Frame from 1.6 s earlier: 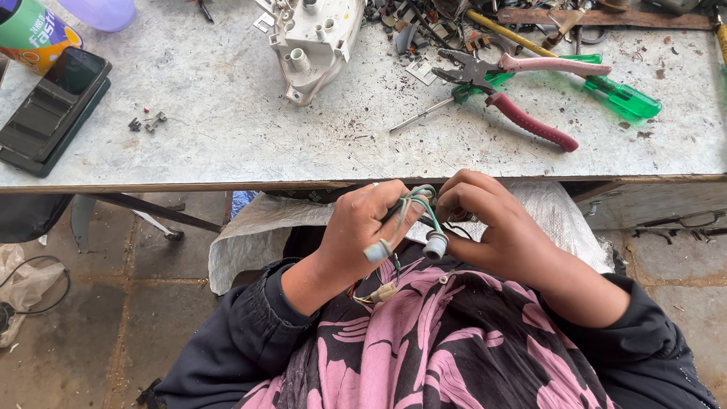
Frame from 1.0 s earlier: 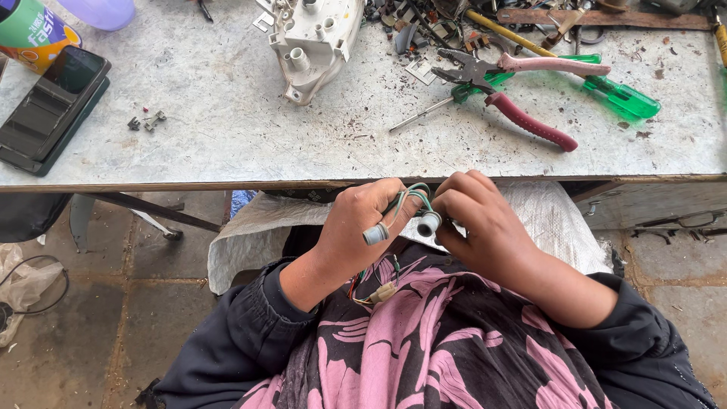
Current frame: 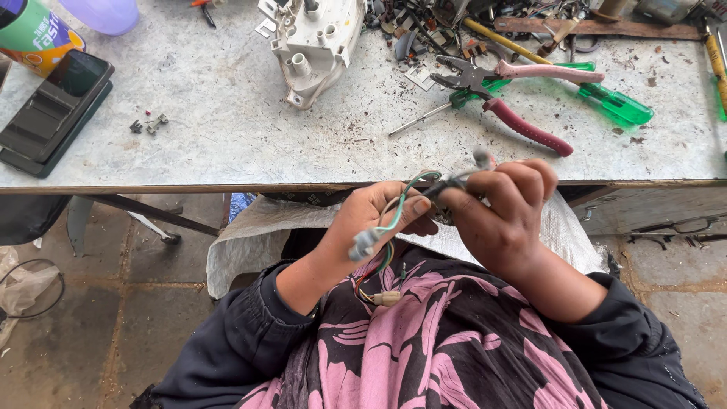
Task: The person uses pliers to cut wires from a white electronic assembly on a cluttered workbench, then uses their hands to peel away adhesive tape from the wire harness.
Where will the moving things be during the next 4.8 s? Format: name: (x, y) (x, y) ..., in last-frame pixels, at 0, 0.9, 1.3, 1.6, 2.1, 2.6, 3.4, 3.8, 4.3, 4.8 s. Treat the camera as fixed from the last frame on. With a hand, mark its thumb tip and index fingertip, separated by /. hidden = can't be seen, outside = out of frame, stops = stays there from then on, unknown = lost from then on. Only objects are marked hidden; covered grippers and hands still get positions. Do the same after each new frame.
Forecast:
multicolored wire harness with gray sockets and white connector: (418, 202) (433, 196) (434, 208) (438, 218) (422, 210) (417, 193) (421, 195) (423, 215) (423, 230) (416, 210)
left hand: (423, 201)/(433, 205) (434, 217)/(422, 197) (418, 205)/(426, 213) (430, 215)/(442, 212) (428, 212)/(431, 190) (413, 199)/(410, 190) (427, 202)/(415, 209) (433, 223)/(423, 204) (441, 244)/(433, 216) (429, 205)/(419, 205)
right hand: (449, 199)/(444, 193) (448, 196)/(451, 195) (448, 207)/(443, 201) (463, 187)/(457, 192) (446, 209)/(448, 191) (440, 206)/(448, 186) (458, 201)/(461, 193) (454, 202)/(447, 198) (450, 224)/(437, 216) (449, 210)/(454, 202)

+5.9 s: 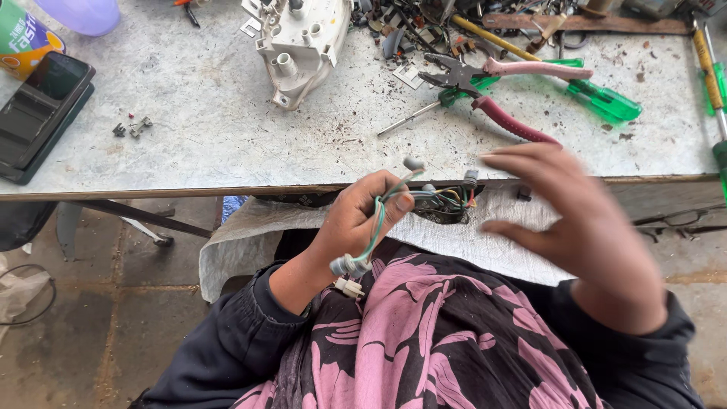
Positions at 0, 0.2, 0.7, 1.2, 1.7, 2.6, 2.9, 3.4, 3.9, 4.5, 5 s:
multicolored wire harness with gray sockets and white connector: (400, 204) (404, 201) (416, 198) (426, 197) (414, 215) (416, 184) (432, 157) (394, 181) (397, 189) (386, 204) (366, 189)
left hand: (409, 201)/(405, 206) (411, 204)/(410, 197) (404, 202)/(422, 185) (424, 215)/(437, 186) (411, 226)/(411, 185) (374, 190)/(392, 178) (386, 205)/(380, 171) (351, 176)/(369, 196) (293, 155)/(329, 129) (331, 176)/(339, 158) (300, 143)/(305, 145)
right hand: (483, 228)/(483, 160) (465, 220)/(458, 175) (509, 199)/(503, 176) (489, 191)/(501, 169) (469, 231)/(444, 192) (462, 192)/(453, 169) (496, 165)/(491, 146) (463, 200)/(448, 173) (451, 187)/(436, 178) (433, 194)/(416, 197) (452, 202)/(446, 180)

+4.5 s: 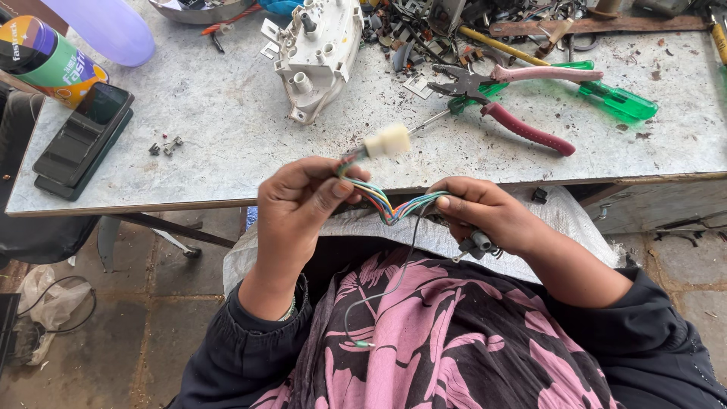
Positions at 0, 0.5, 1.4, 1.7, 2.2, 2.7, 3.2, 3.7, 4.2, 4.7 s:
multicolored wire harness with gray sockets and white connector: (395, 211) (375, 197) (390, 223) (401, 240) (291, 258) (187, 354) outside outside outside outside
left hand: (340, 185)/(348, 168) (311, 155)/(317, 157) (367, 231)/(381, 192) (408, 269)/(410, 225) (286, 269)/(298, 254) (185, 381)/(191, 362) outside outside outside outside
right hand: (443, 200)/(427, 204) (460, 207)/(453, 186) (448, 230)/(430, 206) (441, 240)/(418, 216) (376, 280)/(359, 214) (357, 269)/(330, 240) (399, 229)/(388, 211) (423, 234)/(409, 220) (422, 244)/(407, 233) (468, 210)/(448, 170)

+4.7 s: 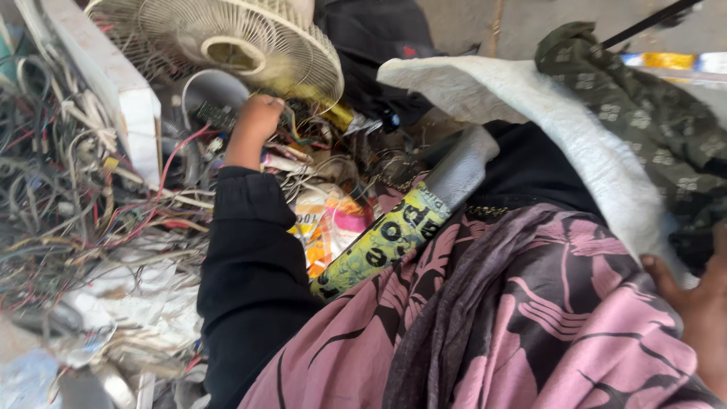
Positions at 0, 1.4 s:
left hand: (285, 96)/(281, 102) (545, 119)/(574, 110)
right hand: (642, 258)/(718, 229) (523, 357)/(557, 327)

